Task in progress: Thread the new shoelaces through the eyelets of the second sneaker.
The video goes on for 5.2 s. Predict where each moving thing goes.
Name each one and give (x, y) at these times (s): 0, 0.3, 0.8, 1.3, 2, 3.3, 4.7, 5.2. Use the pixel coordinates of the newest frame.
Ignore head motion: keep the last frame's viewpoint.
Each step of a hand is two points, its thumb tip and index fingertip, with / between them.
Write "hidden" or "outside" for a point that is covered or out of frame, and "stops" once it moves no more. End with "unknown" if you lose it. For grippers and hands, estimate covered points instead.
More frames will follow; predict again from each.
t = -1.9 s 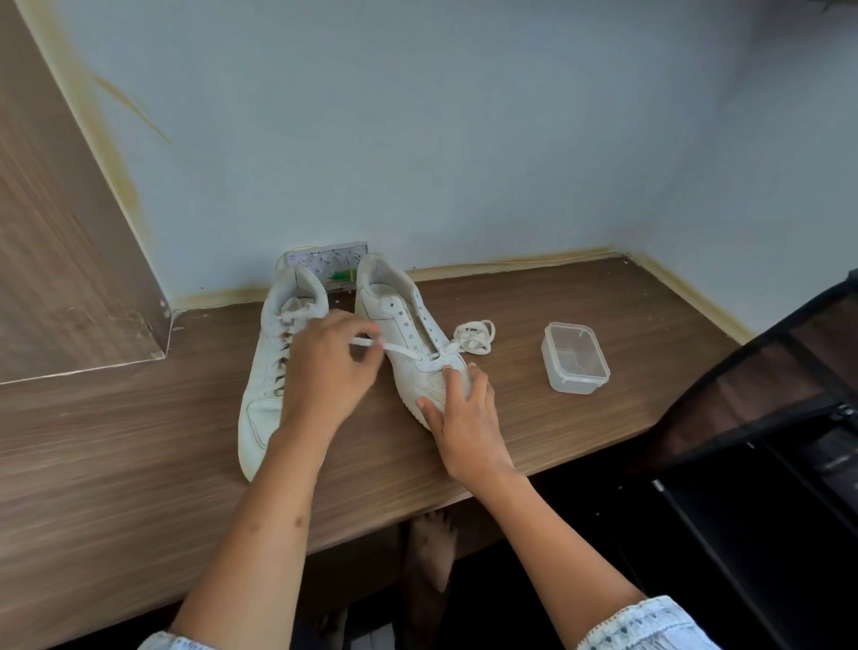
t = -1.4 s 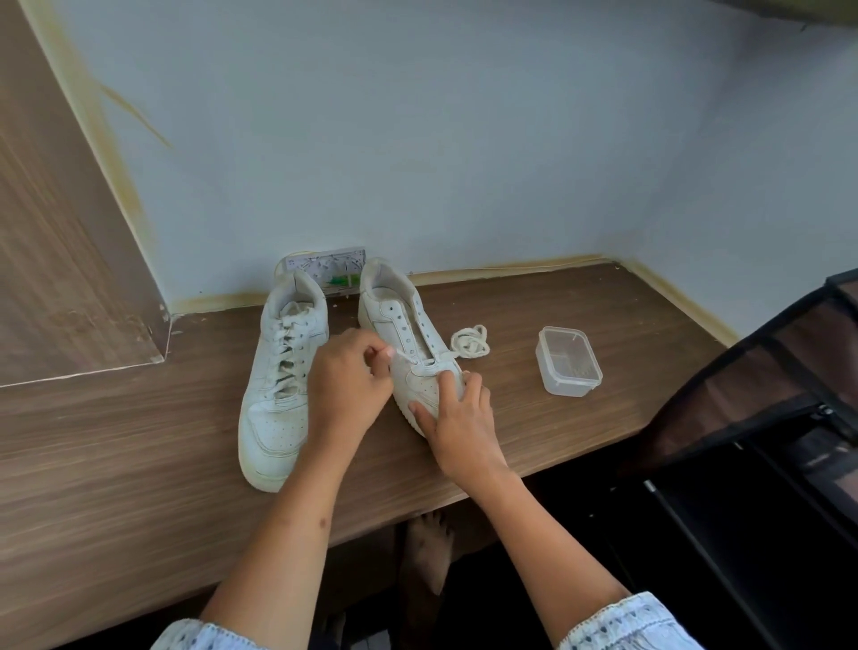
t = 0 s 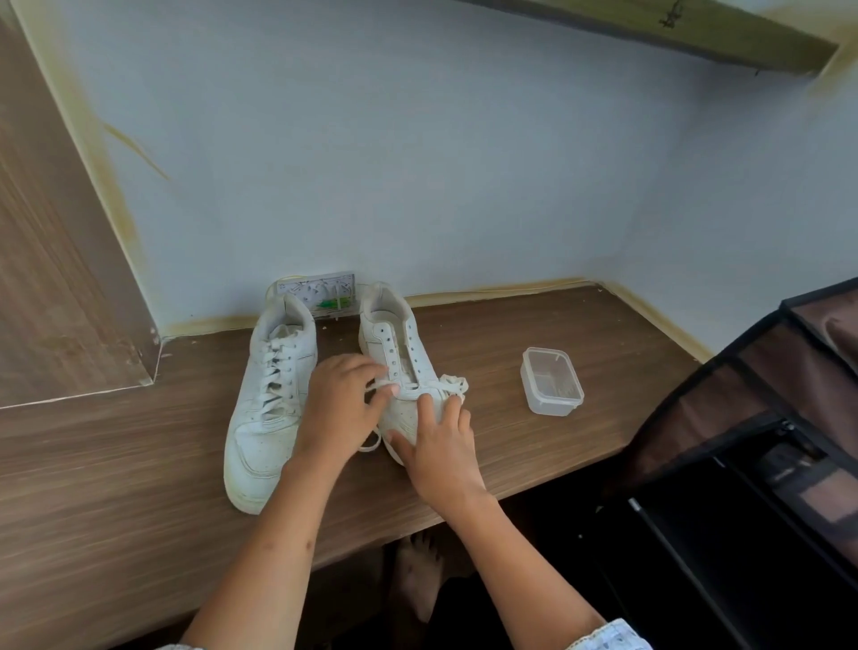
white shoelace: (410, 391) (412, 389) (408, 386) (424, 381) (463, 481) (420, 390) (407, 387) (408, 387)
left hand: (392, 384)/(387, 367) (374, 370)/(373, 375) (370, 374)/(372, 385) (372, 307)/(388, 335) outside (403, 377)/(389, 381) (302, 409)/(297, 379) (297, 404)/(306, 399)
right hand: (392, 426)/(419, 397) (390, 424)/(418, 394) (445, 383)/(438, 378) (483, 317)/(470, 351) outside (448, 394)/(448, 382) (487, 421)/(470, 405) (463, 444)/(471, 452)

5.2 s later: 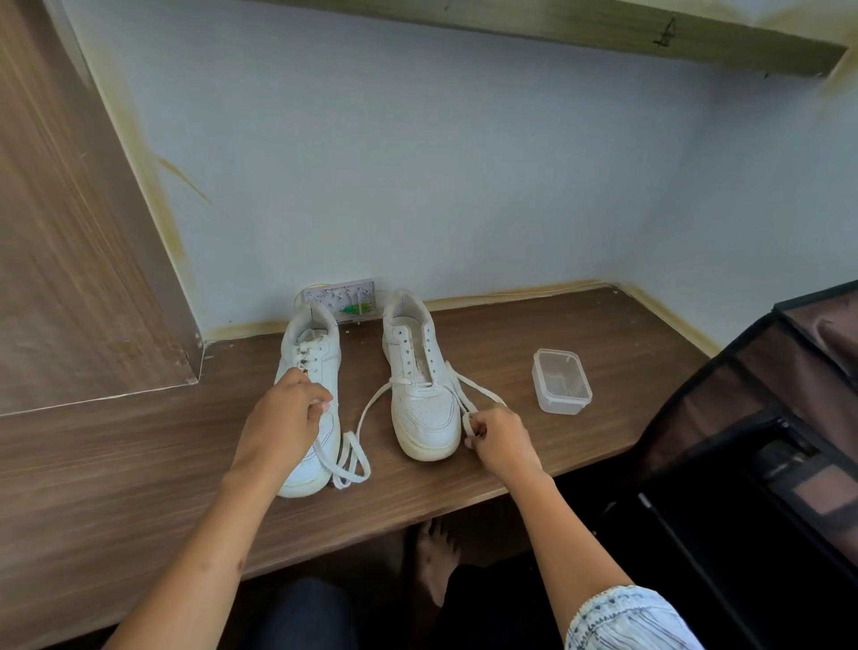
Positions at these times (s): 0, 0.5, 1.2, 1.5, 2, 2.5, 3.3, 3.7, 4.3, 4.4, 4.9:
white shoelace: (422, 386) (424, 387) (426, 388) (440, 398) outside outside (683, 274) (432, 390) (408, 391) stops
left hand: (323, 401)/(331, 396) (335, 432)/(319, 429) (324, 271)/(328, 270) outside unknown
right hand: (475, 439)/(482, 447) (492, 408)/(490, 430) (526, 301)/(526, 286) (584, 28)/(575, 7) unknown

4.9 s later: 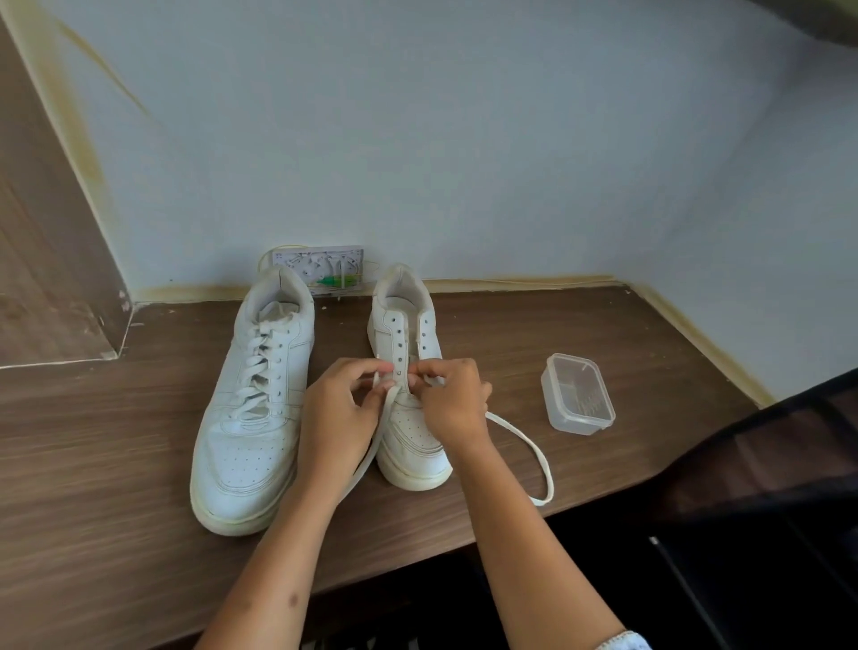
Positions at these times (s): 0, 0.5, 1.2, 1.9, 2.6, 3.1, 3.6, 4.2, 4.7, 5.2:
white shoelace: (405, 398) (423, 390) (435, 389) (434, 390) (425, 383) (428, 387) (422, 383) (416, 374) (395, 368) (405, 379)
left hand: (390, 384)/(392, 364) (399, 373)/(396, 370) (397, 363)/(395, 352) (393, 378)/(396, 378) (312, 333)/(309, 328) (391, 379)/(396, 374) (385, 353)/(379, 339) (386, 354)/(378, 338) (330, 337)/(326, 330) (372, 368)/(375, 369)
right hand: (409, 374)/(403, 367) (421, 428)/(423, 411) (418, 464)/(448, 399) (425, 458)/(451, 399) (426, 464)/(451, 400) stops

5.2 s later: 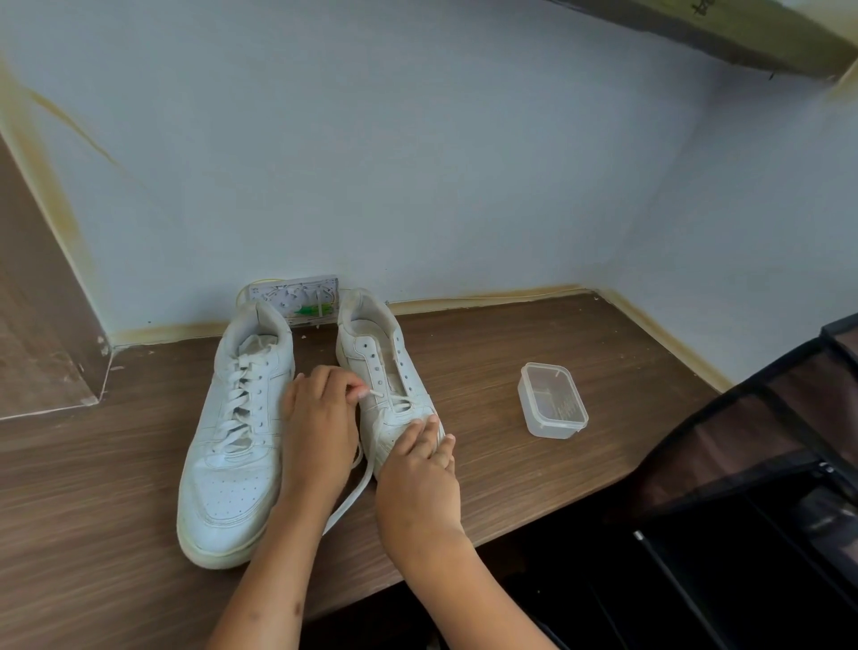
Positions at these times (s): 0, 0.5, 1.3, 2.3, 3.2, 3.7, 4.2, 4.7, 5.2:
white shoelace: (385, 399) (373, 431) (375, 425) (410, 393) (402, 389) (382, 377) (386, 391) (391, 392) (401, 396)
left hand: (351, 392)/(355, 392) (365, 434)/(384, 379) (349, 381)/(356, 362) (367, 387)/(360, 350) (400, 393)/(406, 379) (338, 380)/(339, 385) (382, 383)/(382, 361) (385, 393)/(387, 377) (392, 401)/(392, 391)
right hand: (404, 479)/(427, 416) (403, 449)/(414, 428) (380, 425)/(367, 445) (443, 377)/(441, 397) (397, 379)/(393, 396) (442, 378)/(419, 378) (413, 354)/(420, 348) (398, 380)/(420, 387) (414, 390)/(422, 420)

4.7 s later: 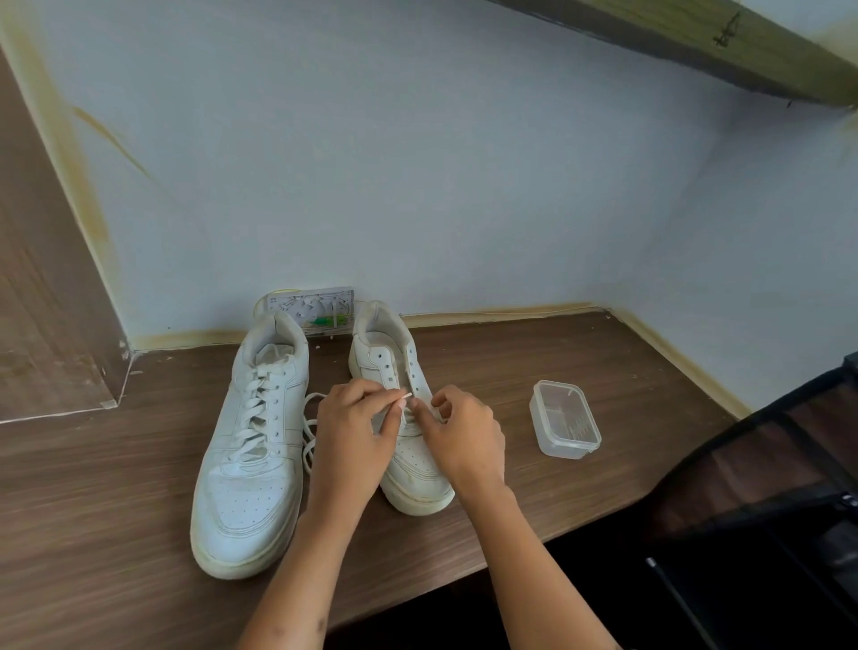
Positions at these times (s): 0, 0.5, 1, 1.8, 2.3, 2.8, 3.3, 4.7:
white shoelace: (405, 406) (415, 410) (417, 422) (402, 417) (414, 414) (413, 414) (410, 414) (405, 416)
left hand: (400, 407)/(402, 390) (406, 415)/(406, 405) (404, 423)/(412, 415) (360, 407)/(397, 379) (358, 406)/(397, 384) (364, 408)/(391, 386) (364, 411)/(391, 390) (361, 403)/(390, 391)
right hand: (412, 395)/(433, 402) (428, 405)/(435, 435) (426, 412)/(419, 420) (435, 407)/(436, 396) (499, 411)/(499, 421) (474, 396)/(468, 408) (439, 410)/(432, 415) (428, 412)/(422, 407)

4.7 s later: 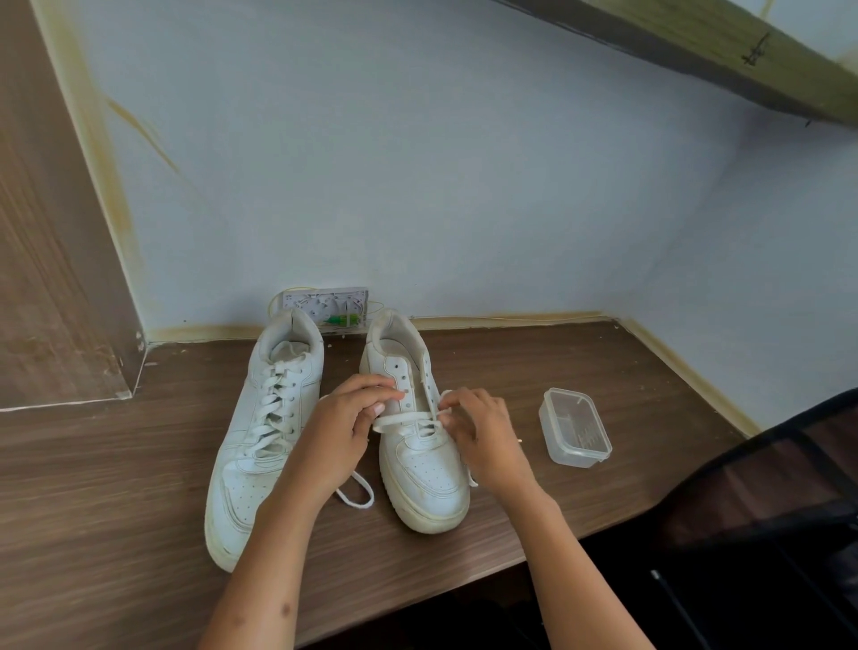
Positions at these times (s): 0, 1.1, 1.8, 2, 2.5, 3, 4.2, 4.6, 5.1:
white shoelace: (418, 418) (434, 417) (421, 430) (418, 402) (443, 419) (424, 390) (422, 409) (422, 424) (414, 426)
left hand: (376, 403)/(405, 392) (392, 415)/(392, 419) (423, 397)/(422, 393) (345, 384)/(341, 382) (445, 426)/(446, 409) (373, 400)/(378, 378) (412, 399)/(411, 377) (395, 383)/(400, 366) (398, 399)/(405, 389)
right hand: (441, 415)/(435, 409) (484, 408)/(476, 414) (401, 439)/(393, 450) (469, 402)/(460, 430) (436, 416)/(437, 446) (481, 402)/(472, 421) (448, 392)/(445, 370) (458, 389)/(454, 383) (441, 401)/(437, 415)

